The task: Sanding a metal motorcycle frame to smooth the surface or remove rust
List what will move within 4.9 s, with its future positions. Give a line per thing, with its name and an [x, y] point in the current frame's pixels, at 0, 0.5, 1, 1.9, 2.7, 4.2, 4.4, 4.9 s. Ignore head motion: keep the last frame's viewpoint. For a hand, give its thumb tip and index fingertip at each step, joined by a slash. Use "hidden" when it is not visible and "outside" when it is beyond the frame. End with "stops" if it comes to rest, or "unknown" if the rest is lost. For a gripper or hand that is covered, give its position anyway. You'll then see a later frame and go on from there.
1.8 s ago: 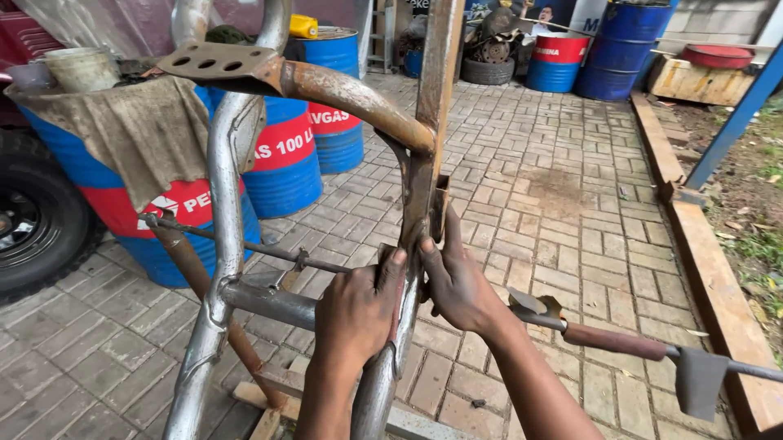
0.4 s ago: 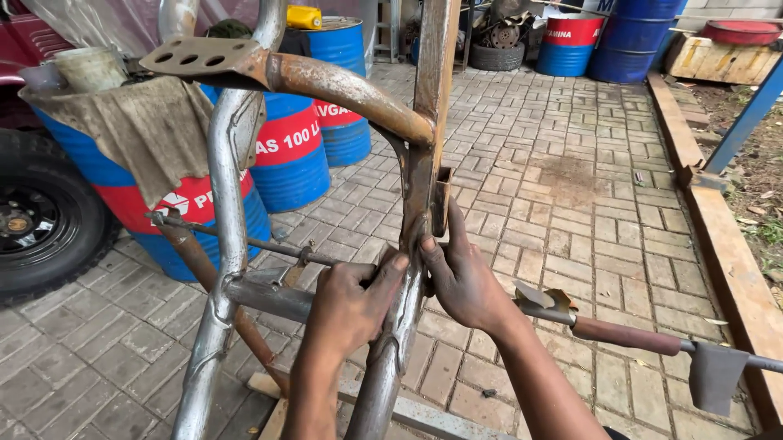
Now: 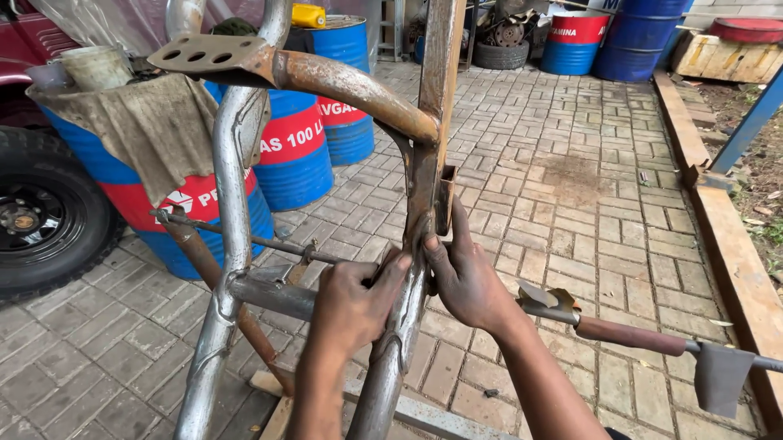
folded reddish-brown sandpaper: [390, 257] [389, 263] [390, 268] [384, 336] [387, 285] [386, 312] [379, 306] [380, 276]
left hand: [402, 269]/[381, 318] [410, 259]/[379, 308] [412, 269]/[391, 304] [405, 278]/[397, 292] [403, 277]/[393, 293] [406, 275]/[390, 269] [396, 265]/[390, 271] [397, 267]/[398, 272]

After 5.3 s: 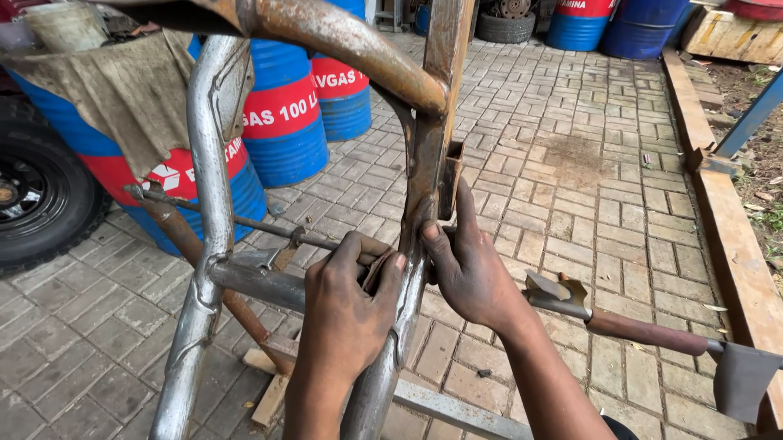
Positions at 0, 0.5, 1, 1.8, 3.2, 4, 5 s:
folded reddish-brown sandpaper: [377, 271] [383, 271] [380, 269] [403, 270] [345, 245] [371, 271] [371, 276]
left hand: [398, 260]/[387, 268] [401, 259]/[390, 271] [400, 255]/[390, 269] [408, 263]/[405, 269] [357, 232]/[360, 228] [387, 260]/[381, 264] [396, 263]/[395, 259]

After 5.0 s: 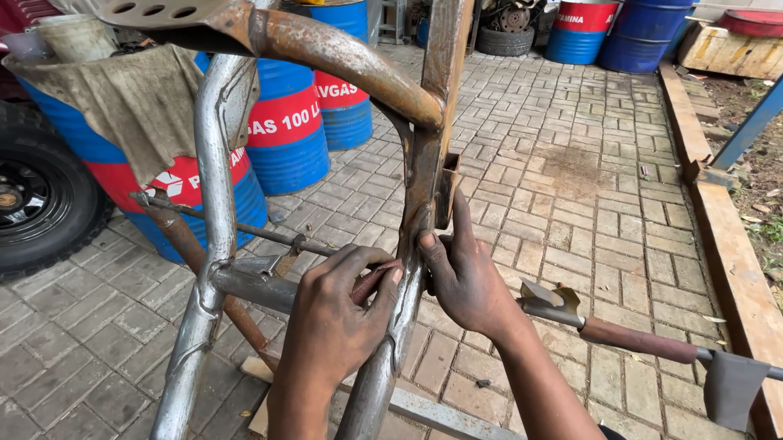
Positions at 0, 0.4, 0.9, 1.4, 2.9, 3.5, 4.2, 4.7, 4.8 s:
folded reddish-brown sandpaper: [371, 281] [372, 278] [386, 264] [396, 259] hidden [371, 275] stops
left hand: [395, 268]/[394, 265] [395, 269]/[398, 265] [394, 266]/[400, 262] [397, 263]/[395, 254] [392, 261]/[383, 279] [403, 267]/[367, 291] [391, 260]/[392, 281] [399, 265]/[380, 297] [397, 265]/[383, 281]

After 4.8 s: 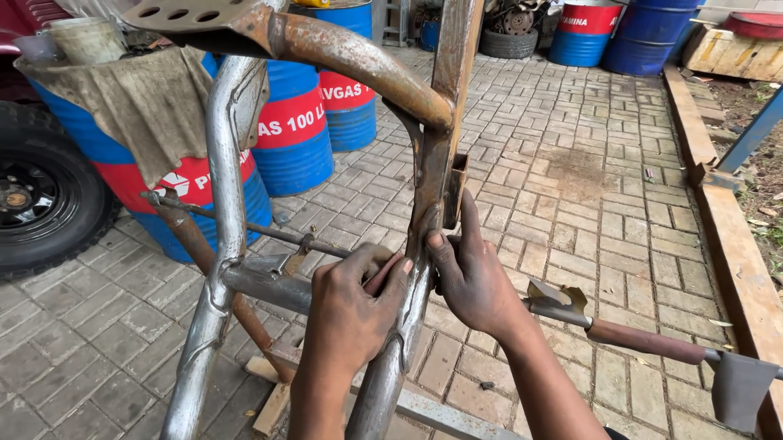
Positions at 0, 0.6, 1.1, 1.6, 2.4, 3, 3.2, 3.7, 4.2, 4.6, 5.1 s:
folded reddish-brown sandpaper: [382, 275] [383, 275] [385, 278] [387, 277] [385, 278] [376, 264] [379, 246] [385, 244] [374, 240] [389, 259] [389, 258]
left hand: [409, 265]/[394, 281] [407, 269]/[401, 279] [412, 265]/[398, 285] [412, 265]/[397, 284] [412, 268]/[399, 284] [408, 263]/[399, 257] [402, 252]/[398, 249] [417, 256]/[407, 254] [400, 237]/[390, 242] [413, 246]/[403, 256] [410, 253]/[398, 268]

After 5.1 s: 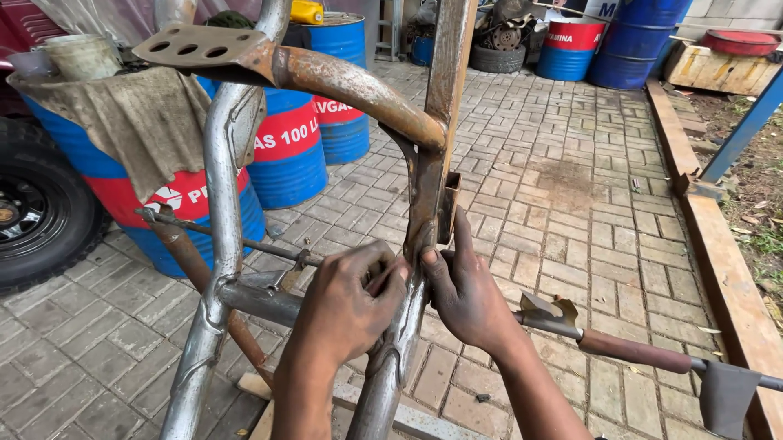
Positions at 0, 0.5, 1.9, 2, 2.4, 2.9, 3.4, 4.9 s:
left hand: [404, 271]/[392, 287] [402, 254]/[397, 263] [402, 263]/[399, 266] [405, 263]/[401, 253] [415, 264]/[408, 256] [415, 260]/[408, 260] [405, 267]/[405, 263] [402, 269]/[404, 266]

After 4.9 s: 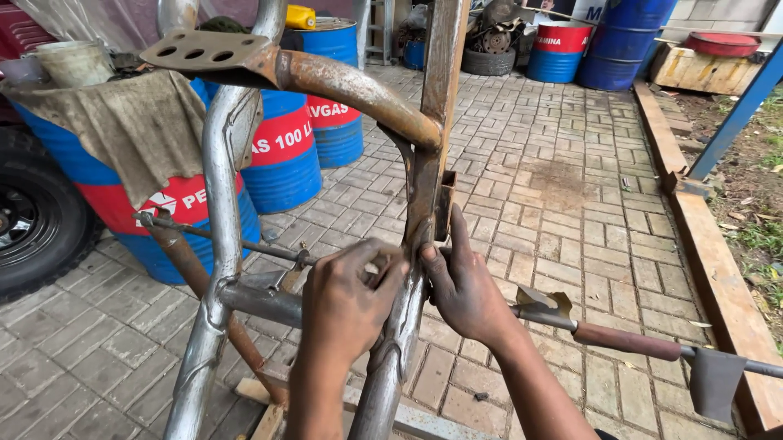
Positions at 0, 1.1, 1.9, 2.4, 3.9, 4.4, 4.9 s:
folded reddish-brown sandpaper: [379, 274] [386, 272] [396, 250] [412, 230] [393, 240] [392, 236] [400, 229]
left hand: [404, 263]/[406, 260] [412, 268]/[406, 267] [407, 228]/[403, 215] [422, 221]/[423, 214] [408, 229]/[415, 223] [412, 220]/[419, 214] [424, 211]/[429, 206]

